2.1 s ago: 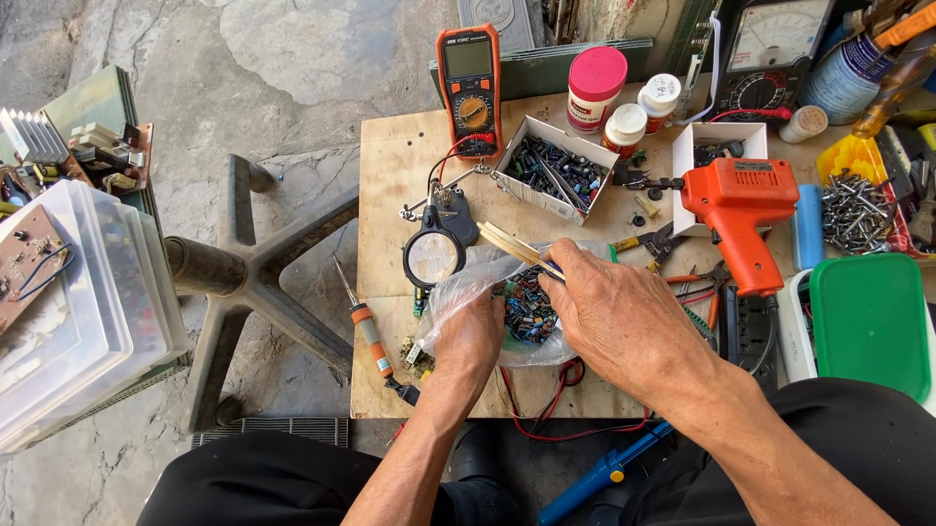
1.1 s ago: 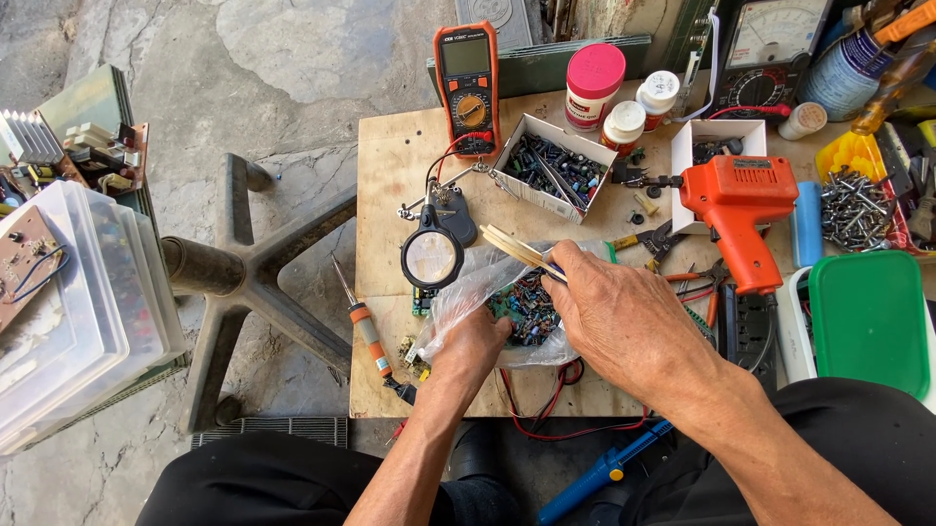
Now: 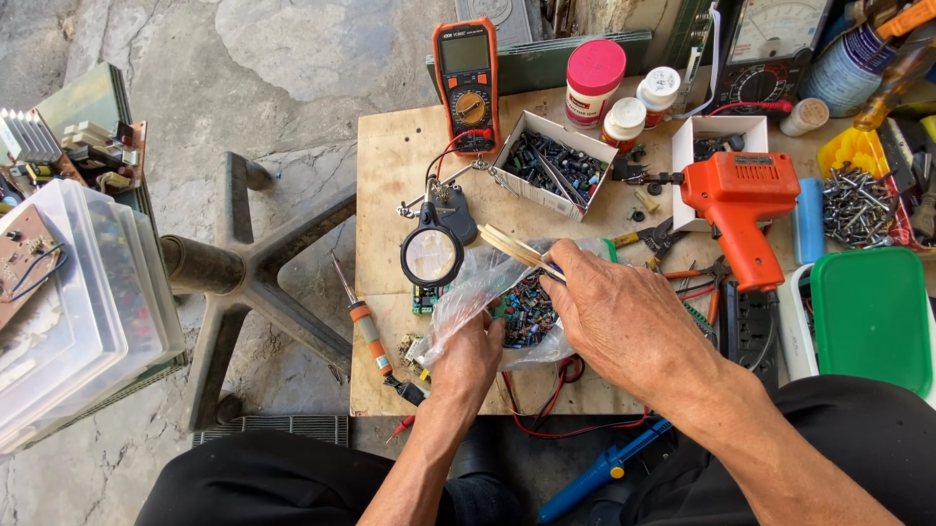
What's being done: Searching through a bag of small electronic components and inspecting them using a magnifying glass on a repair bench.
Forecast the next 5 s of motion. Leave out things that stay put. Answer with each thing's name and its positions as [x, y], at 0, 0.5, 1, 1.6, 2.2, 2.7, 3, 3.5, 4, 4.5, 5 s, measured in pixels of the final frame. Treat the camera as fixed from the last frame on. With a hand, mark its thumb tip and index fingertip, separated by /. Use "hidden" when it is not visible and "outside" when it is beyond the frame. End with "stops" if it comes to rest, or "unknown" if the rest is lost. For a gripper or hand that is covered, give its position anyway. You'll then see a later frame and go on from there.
cream-rimmed magnifying glass with blue handle: [518, 250] [516, 252] [517, 252] [520, 255] [524, 258] [525, 259] [524, 261] stops
tiny electronic component with wire leads: hidden hidden hidden hidden hidden hidden hidden [469, 320] [487, 313] [506, 305] [503, 296]
left hand: [500, 320]/[496, 309] [500, 330]/[496, 317] [493, 324]/[494, 312] [502, 325]/[502, 321] [501, 331]/[496, 307] [505, 321]/[501, 316] [509, 319]/[500, 317] [498, 307]/[500, 320] [499, 307]/[502, 299] [493, 308]/[508, 298] [508, 307]/[510, 286]
right hand: [547, 290]/[567, 278] [546, 290]/[568, 283] [547, 291]/[568, 282] [550, 294]/[566, 279] [551, 296]/[573, 287] [552, 298]/[571, 286] [551, 298]/[573, 290] [552, 300]/[569, 286] [548, 302]/[566, 288] [552, 305]/[572, 293] [544, 301]/[568, 306]

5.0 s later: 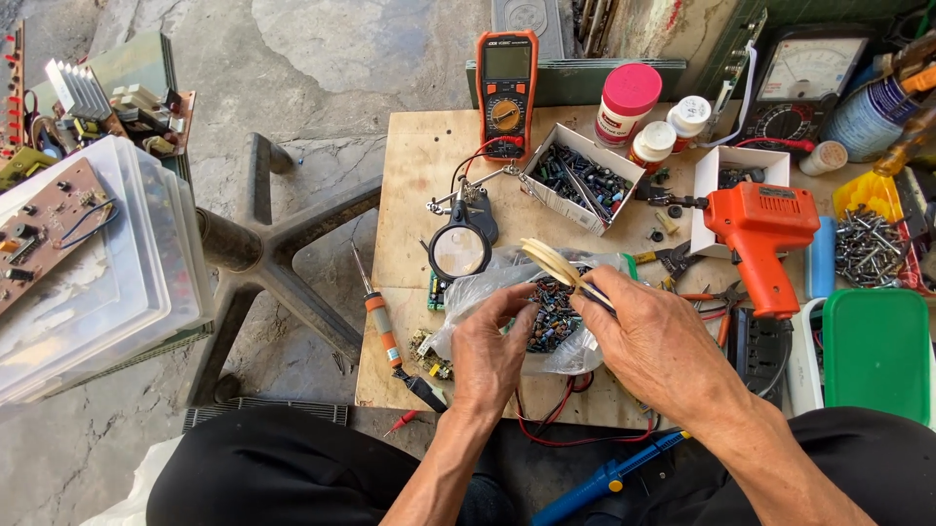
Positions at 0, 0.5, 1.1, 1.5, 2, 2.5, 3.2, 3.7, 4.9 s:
cream-rimmed magnifying glass with blue handle: [560, 270] [587, 257] [602, 246] [610, 248] [599, 255] [592, 257] [590, 263] [680, 243] [537, 326]
clear plastic bag of electronic components: [543, 313] [514, 303] stops
tiny electronic component with wire leads: [531, 298] [536, 302] [555, 304] [564, 304] [562, 309] [559, 307] [562, 319] [548, 312] [526, 313]
left hand: [536, 309]/[538, 288] [538, 319]/[521, 271] [552, 318]/[520, 267] [548, 317]/[560, 308] [545, 313]/[559, 315] [542, 315]/[554, 314] [556, 325]/[562, 331] [529, 313]/[536, 317] [506, 306]/[524, 314]
right hand: [576, 305]/[599, 313] [571, 302]/[573, 307] [574, 296]/[574, 301] [583, 297]/[582, 305] [577, 299]/[577, 320] [573, 297]/[578, 322] [569, 307]/[584, 331] [658, 271]/[642, 258] [541, 345]/[517, 319]

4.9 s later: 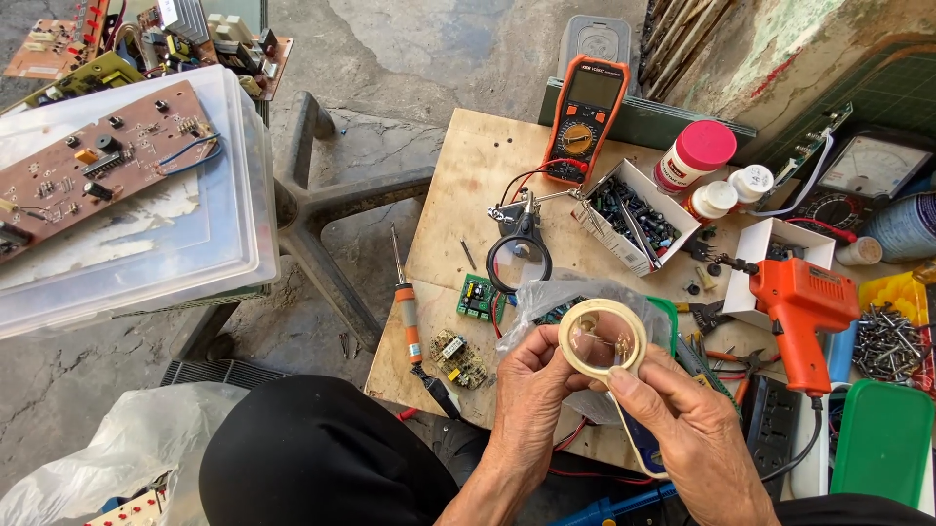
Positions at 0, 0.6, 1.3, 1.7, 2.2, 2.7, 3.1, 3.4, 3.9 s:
cream-rimmed magnifying glass with blue handle: [610, 357] [609, 361] [606, 362] [604, 364] [603, 366] [602, 365] [602, 365] [602, 365] [683, 311]
tiny electronic component with wire leads: [597, 340] [595, 343] [593, 346] [591, 348] [590, 348] [589, 348] [589, 348] [589, 348] [593, 373]
left hand: [581, 330]/[590, 341] [580, 329]/[585, 346] [584, 332]/[586, 342] [583, 333]/[582, 341] [584, 335]/[582, 340] [585, 337]/[580, 341] [587, 339]/[581, 342] [586, 341]/[579, 345] [583, 369]/[586, 380]
right hand: [615, 377]/[585, 345] [612, 384]/[583, 352] [610, 386]/[585, 351] [608, 387]/[581, 354] [607, 389]/[580, 358] [606, 388]/[579, 355] [606, 387]/[579, 354] [605, 387]/[578, 352] [679, 329]/[651, 300]

